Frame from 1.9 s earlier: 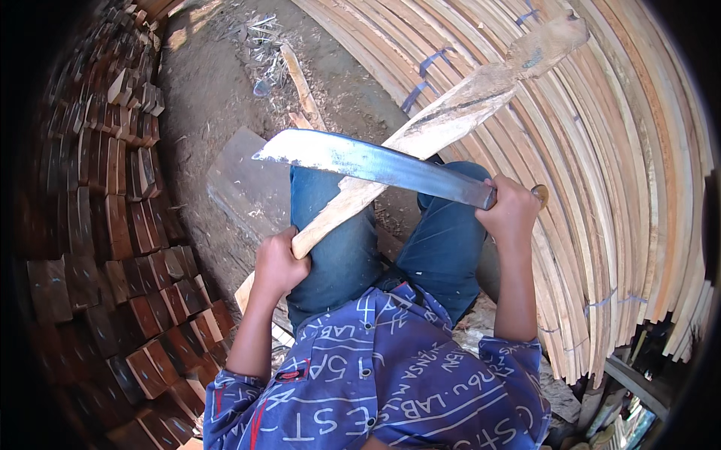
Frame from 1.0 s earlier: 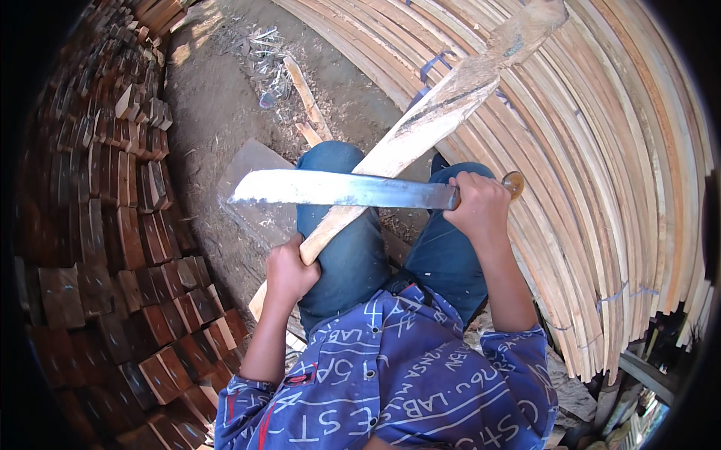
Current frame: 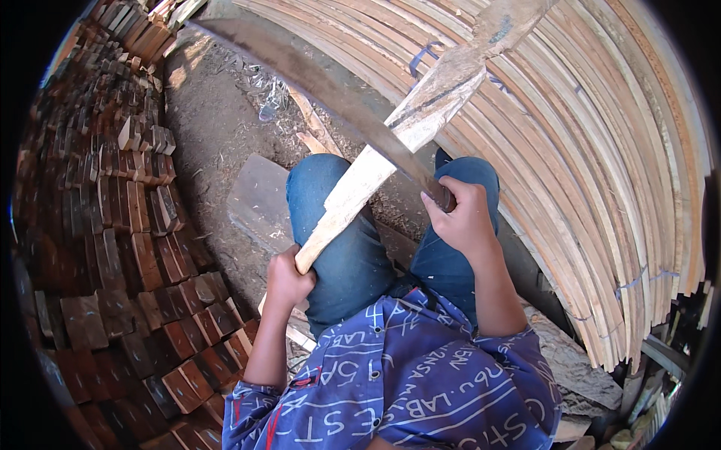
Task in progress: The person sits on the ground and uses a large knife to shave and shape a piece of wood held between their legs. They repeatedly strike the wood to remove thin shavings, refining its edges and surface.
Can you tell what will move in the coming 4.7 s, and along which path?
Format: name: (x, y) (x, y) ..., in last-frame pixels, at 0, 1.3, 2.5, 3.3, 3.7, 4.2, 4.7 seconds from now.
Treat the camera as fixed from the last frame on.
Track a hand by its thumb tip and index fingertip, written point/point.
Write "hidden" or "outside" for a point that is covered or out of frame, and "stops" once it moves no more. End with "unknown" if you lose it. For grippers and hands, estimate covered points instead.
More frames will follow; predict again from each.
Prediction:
large machete with wooden handle: (358, 116) (359, 161) (366, 130) (360, 144) (359, 145) (401, 113) (358, 160)
long pale carved piece of wood: (372, 168) (373, 179) (365, 175) (366, 176) (366, 176) (365, 176) (363, 183)
left hand: (307, 270)/(304, 261) (309, 267)/(305, 260) (300, 278)/(294, 275) (307, 278)/(304, 266) (307, 278)/(306, 262) stops
right hand: (426, 204)/(434, 194) (425, 226)/(437, 211) (426, 206)/(438, 195) (426, 209)/(434, 196) (430, 209)/(434, 195) (435, 196)/(441, 180) (428, 223)/(431, 206)

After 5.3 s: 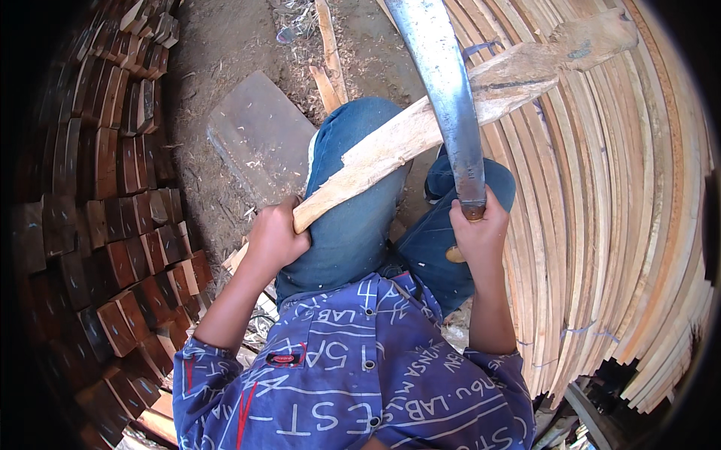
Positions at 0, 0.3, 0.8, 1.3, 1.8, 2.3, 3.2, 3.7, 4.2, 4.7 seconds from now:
large machete with wooden handle: (453, 103) (451, 108) (370, 147) (388, 154) (412, 153) (482, 134) (518, 141) (496, 126) (470, 128) (443, 136)
long pale carved piece of wood: (392, 143) (390, 144) (393, 148) (386, 128) (388, 133) (398, 148) (395, 142) (387, 136) (377, 136) (375, 132)
left hand: (295, 229)/(297, 209) (294, 229)/(296, 208) (293, 234)/(296, 212) (284, 218)/(270, 213) (272, 219)/(270, 223) (278, 227)/(263, 224) (279, 222)/(275, 220) (272, 221)/(265, 215) (268, 223)/(266, 214) (272, 230)/(268, 226)
right hand: (452, 207)/(461, 195) (461, 209)/(468, 200) (433, 234)/(443, 219) (415, 253)/(423, 246) (424, 256)/(429, 248) (454, 227)/(455, 220) (471, 227)/(483, 218) (459, 224)/(473, 211) (454, 234)/(469, 218) (448, 245)/(462, 222)

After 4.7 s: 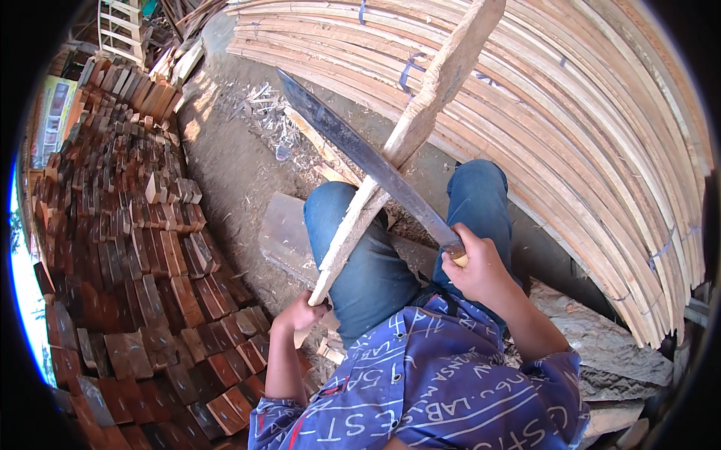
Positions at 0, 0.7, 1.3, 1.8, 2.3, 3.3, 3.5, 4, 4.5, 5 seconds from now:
large machete with wooden handle: (389, 178) (412, 160) (382, 172) (360, 214) (376, 214) (420, 137) (388, 186) (421, 129) (349, 201) (353, 189)
long pale carved piece of wood: (371, 197) (374, 192) (379, 196) (387, 200) (393, 209) (396, 214) (390, 210) (389, 207) (382, 206) (396, 202)
right hand: (445, 257)/(450, 231) (450, 249)/(455, 232) (443, 246)/(446, 225) (439, 238)/(440, 217) (458, 209)/(462, 200) (493, 186)/(500, 179) (471, 209)/(478, 198) (491, 182)/(499, 175) (433, 226)/(441, 216) (430, 231)/(442, 226)

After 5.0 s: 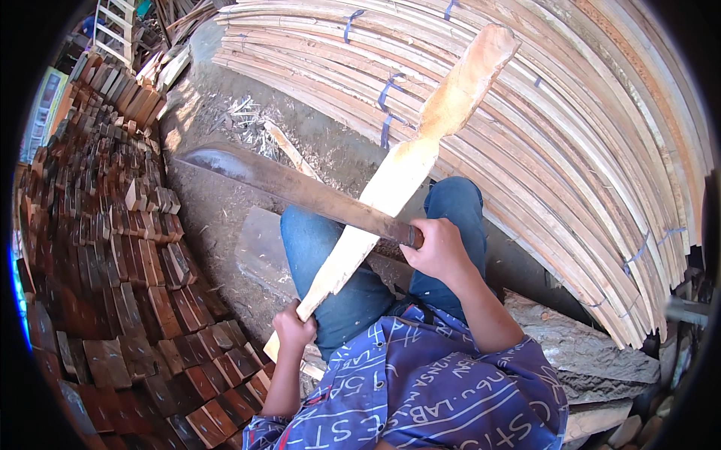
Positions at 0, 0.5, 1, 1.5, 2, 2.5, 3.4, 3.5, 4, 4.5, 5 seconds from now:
large machete with wooden handle: (330, 204) (399, 160) (511, 162) (504, 153) (502, 140) (486, 162) (521, 205) (519, 208) (524, 241) (444, 214) (342, 201)
long pale carved piece of wood: (371, 218) (380, 213) (379, 201) (379, 203) (374, 204) (336, 193) (252, 237) (249, 257) (278, 268) (271, 260) (293, 262)
left hand: (307, 314)/(303, 308) (311, 311)/(307, 307) (312, 314)/(309, 304) (312, 315)/(309, 306) (304, 320)/(303, 317) (291, 329)/(297, 322) (236, 348)/(229, 347) (237, 350)/(230, 351) (255, 313)/(247, 314) (258, 281)/(253, 280) (261, 277)/(254, 285)
right hand: (403, 244)/(415, 239) (401, 251)/(399, 248) (469, 241)/(477, 246) (461, 240)/(469, 247) (459, 240)/(468, 246) (461, 240)/(467, 243) (494, 244)/(496, 245) (493, 253)/(494, 254) (503, 270)/(505, 271) (441, 258)/(446, 258) (357, 243)/(366, 241)

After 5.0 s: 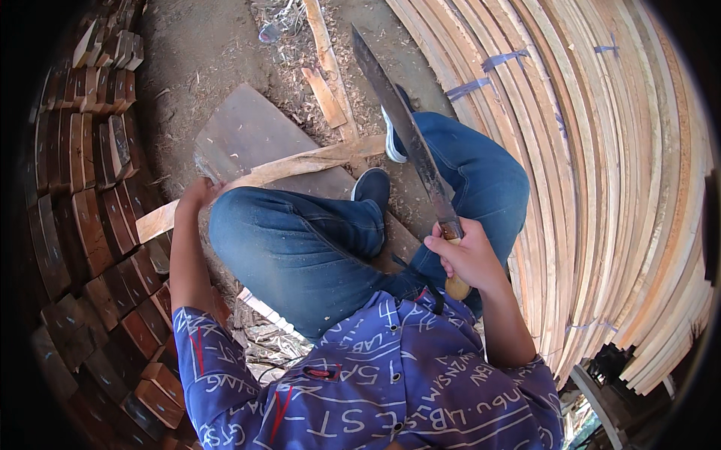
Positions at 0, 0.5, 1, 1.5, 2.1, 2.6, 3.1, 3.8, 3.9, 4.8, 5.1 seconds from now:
large machete with wooden handle: (426, 169) (380, 160) (377, 141) (380, 90) (363, 96) (350, 92) (355, 104) (382, 78) (364, 132) (351, 114) (370, 156)
right hand: (427, 238)/(436, 239) (386, 187)/(397, 191) (381, 173)/(392, 181) (380, 144)/(382, 149) (371, 134)/(374, 143) (353, 137)/(365, 137) (367, 146)/(385, 152) (370, 123)/(381, 134) (387, 178)/(396, 181) (357, 153)/(367, 159) (390, 195)/(400, 199)

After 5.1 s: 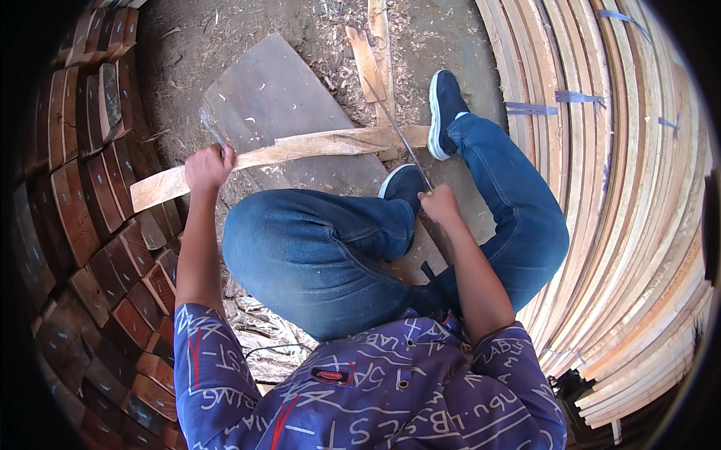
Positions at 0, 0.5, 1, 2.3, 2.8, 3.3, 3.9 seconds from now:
large machete with wooden handle: (408, 147) (406, 146) (405, 155) (428, 103) (445, 103) (463, 100) (490, 85)
right hand: (421, 195)/(429, 200) (418, 197)/(428, 206) (419, 195)/(426, 200) (417, 147)/(421, 156) (439, 145)/(449, 161) (456, 129)/(458, 146) (458, 115)/(462, 133)

